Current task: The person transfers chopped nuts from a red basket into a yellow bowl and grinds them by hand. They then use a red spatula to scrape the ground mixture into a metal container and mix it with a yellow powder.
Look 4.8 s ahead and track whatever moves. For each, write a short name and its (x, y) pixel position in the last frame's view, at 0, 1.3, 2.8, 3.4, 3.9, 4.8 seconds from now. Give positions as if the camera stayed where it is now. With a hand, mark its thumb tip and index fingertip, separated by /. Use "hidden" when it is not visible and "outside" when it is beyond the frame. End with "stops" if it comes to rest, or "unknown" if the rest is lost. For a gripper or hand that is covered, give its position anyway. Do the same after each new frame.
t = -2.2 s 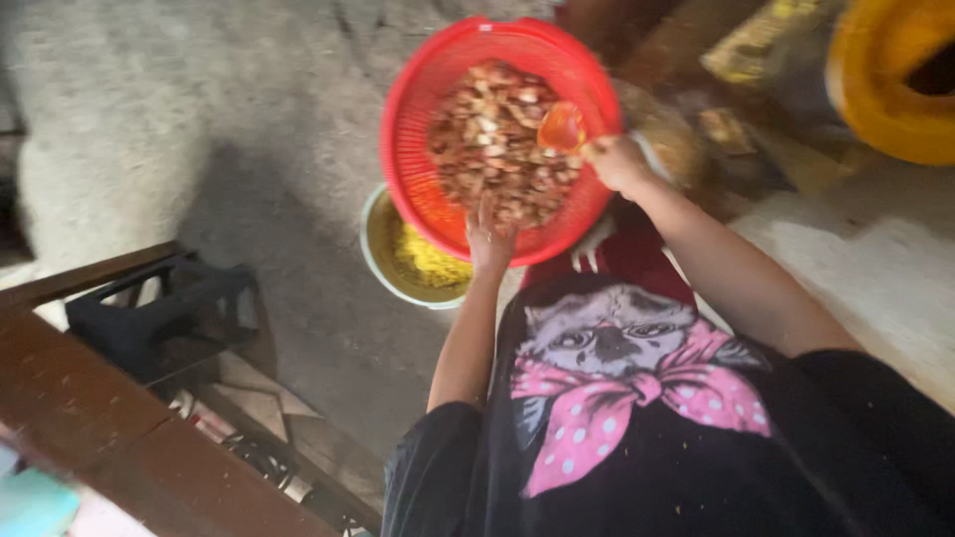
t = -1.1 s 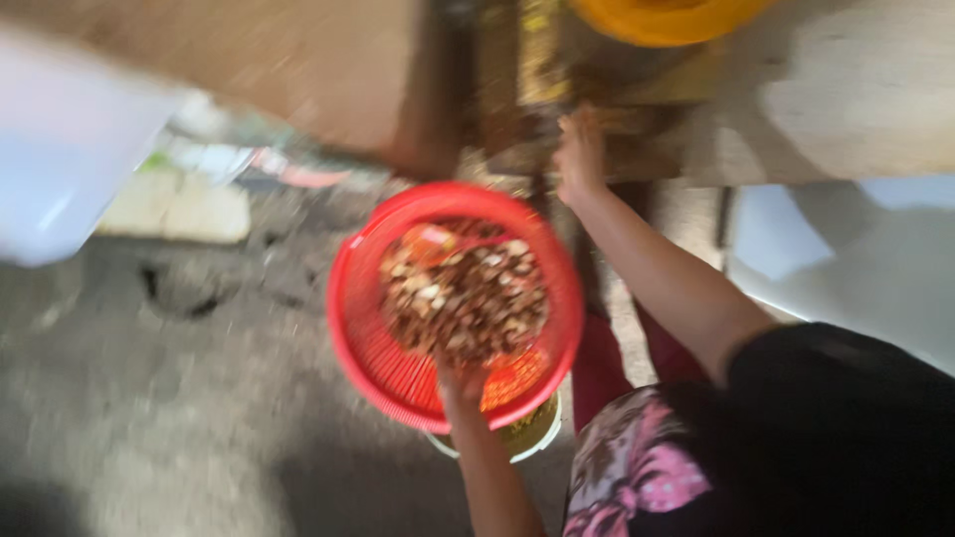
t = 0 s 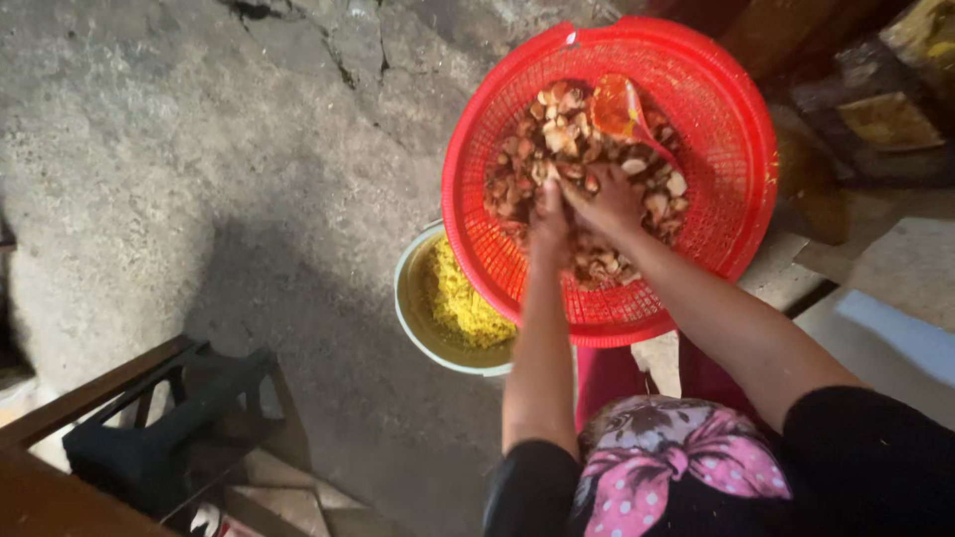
handful of chopped nuts: (575, 191) (614, 251) (865, 253) outside outside outside
left hand: (546, 181)/(557, 196) (576, 260)/(595, 244) (868, 205)/(848, 231) outside outside outside
right hand: (562, 186)/(591, 169) (605, 223)/(607, 227) (929, 231)/(930, 198) outside outside outside

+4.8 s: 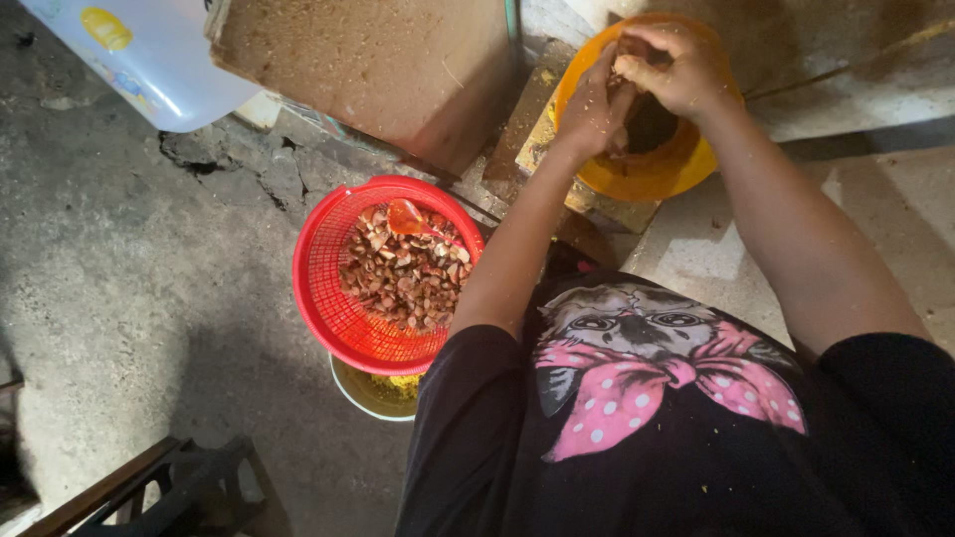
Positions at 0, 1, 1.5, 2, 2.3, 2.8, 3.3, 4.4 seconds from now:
handful of chopped nuts: (630, 75) (623, 91) (623, 96) (618, 85) (616, 87) (618, 85) (629, 93) (632, 94)
left hand: (634, 85)/(612, 44) (626, 150)/(591, 75) (626, 152)/(600, 80) (619, 142)/(593, 81) (631, 144)/(605, 86) (625, 151)/(609, 91) (625, 158)/(622, 105) (629, 151)/(624, 113)
right hand: (624, 65)/(630, 33) (621, 73)/(633, 51) (636, 84)/(648, 57) (611, 102)/(627, 58) (624, 98)/(624, 80) (628, 111)/(636, 79) (651, 164)/(665, 133) (675, 172)/(668, 133)

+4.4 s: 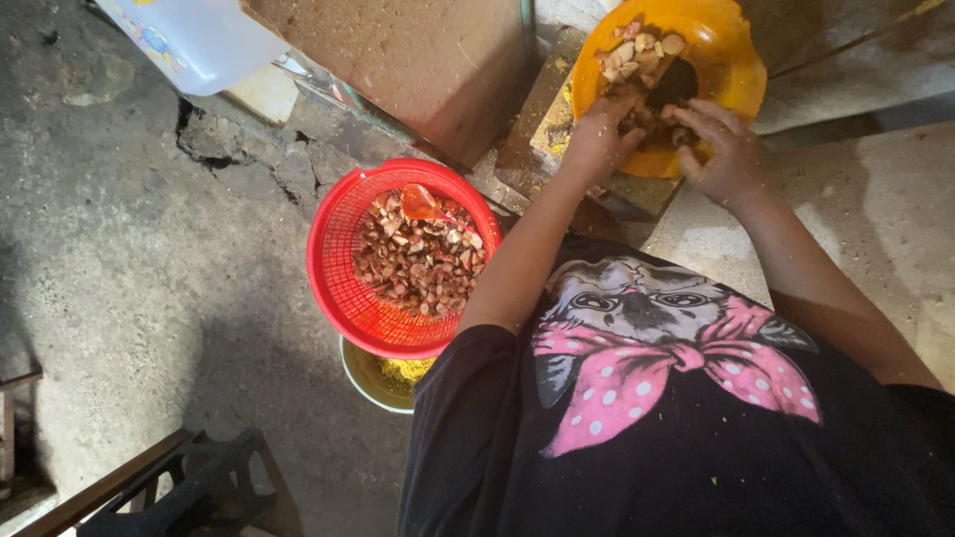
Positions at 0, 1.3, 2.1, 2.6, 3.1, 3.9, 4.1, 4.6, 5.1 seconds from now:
handful of chopped nuts: (642, 75) (640, 62) (628, 89) (661, 108) hidden hidden hidden hidden hidden
left hand: (640, 134)/(633, 95) (630, 132)/(640, 101) (638, 176)/(635, 152) (656, 170)/(647, 131) (402, 254)/(393, 249) (467, 291)/(465, 302) (442, 270)/(438, 270) (435, 241)/(408, 228) (412, 248)/(417, 247)
right hand: (687, 153)/(679, 113) (673, 151)/(650, 130) (608, 102)/(615, 82) (658, 93)/(663, 74) (699, 107)/(699, 102) (550, 264)/(543, 289) (544, 266)/(525, 288) (504, 248)/(491, 268) (474, 228)/(486, 254)

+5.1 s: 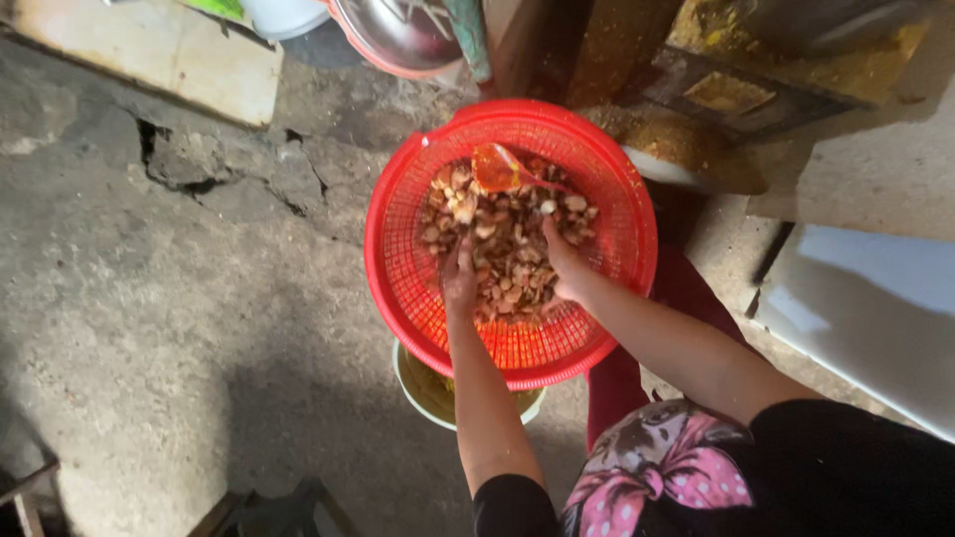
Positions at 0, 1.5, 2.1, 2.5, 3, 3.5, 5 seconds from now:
handful of chopped nuts: (507, 254) (600, 217) outside outside outside outside outside
left hand: (465, 241)/(463, 236) (608, 197)/(566, 185) outside outside outside outside (868, 35)/outside
right hand: (547, 211)/(551, 238) (608, 167)/(581, 196) outside outside outside outside (928, 1)/outside

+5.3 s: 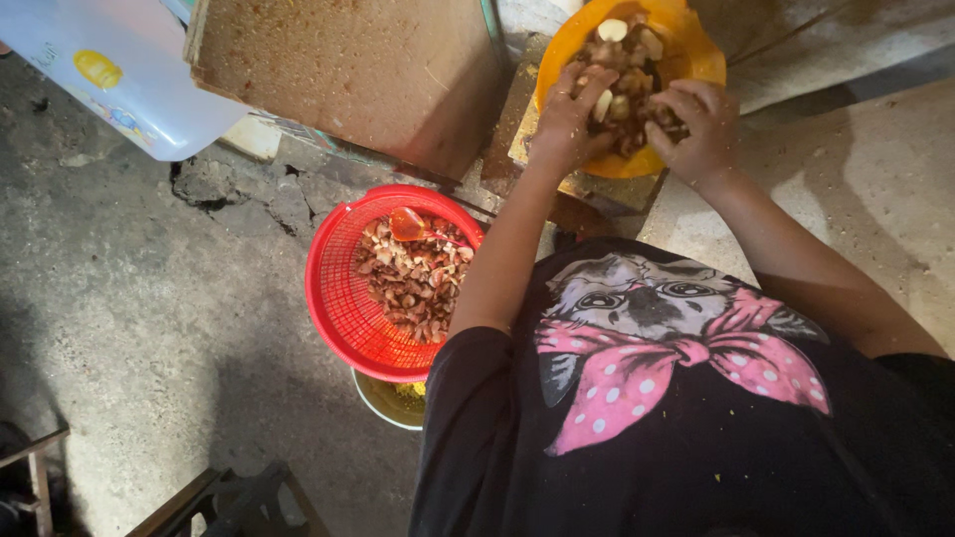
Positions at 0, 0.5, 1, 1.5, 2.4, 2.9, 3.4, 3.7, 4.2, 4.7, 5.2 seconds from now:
left hand: (607, 144)/(614, 76) (611, 136)/(614, 76) (613, 134)/(616, 72) (609, 145)/(620, 68) (610, 142)/(596, 77) (608, 142)/(589, 77) (604, 156)/(606, 83) (610, 140)/(596, 77) (611, 140)/(612, 83) (612, 140)/(614, 91) (620, 121)/(604, 79)
right hand: (653, 130)/(659, 108) (650, 131)/(655, 113) (652, 129)/(656, 111) (652, 133)/(656, 105) (665, 133)/(654, 98) (635, 148)/(648, 96) (644, 125)/(651, 97) (638, 128)/(647, 98) (643, 124)/(652, 84) (665, 138)/(649, 89) (647, 122)/(649, 84)

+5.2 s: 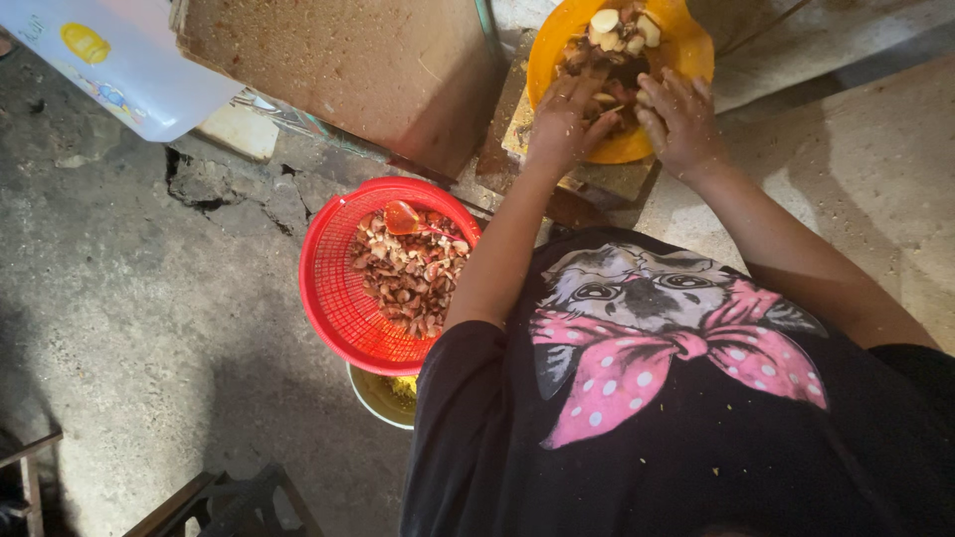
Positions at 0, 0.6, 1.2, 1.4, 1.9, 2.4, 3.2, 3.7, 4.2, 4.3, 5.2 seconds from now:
left hand: (616, 115)/(599, 74) (590, 131)/(578, 64) (588, 132)/(600, 80) (586, 128)/(603, 78) (621, 131)/(597, 75) (621, 120)/(615, 93) (591, 129)/(580, 73) (602, 119)/(563, 63) (605, 121)/(561, 56) (606, 122)/(546, 55) (611, 123)/(565, 49)
right hand: (643, 116)/(644, 79) (652, 117)/(649, 85) (654, 121)/(652, 76) (651, 115)/(652, 69) (634, 102)/(651, 60) (639, 121)/(643, 73) (640, 114)/(640, 76) (652, 117)/(639, 85) (644, 111)/(637, 87) (637, 112)/(635, 87) (628, 66)/(596, 41)

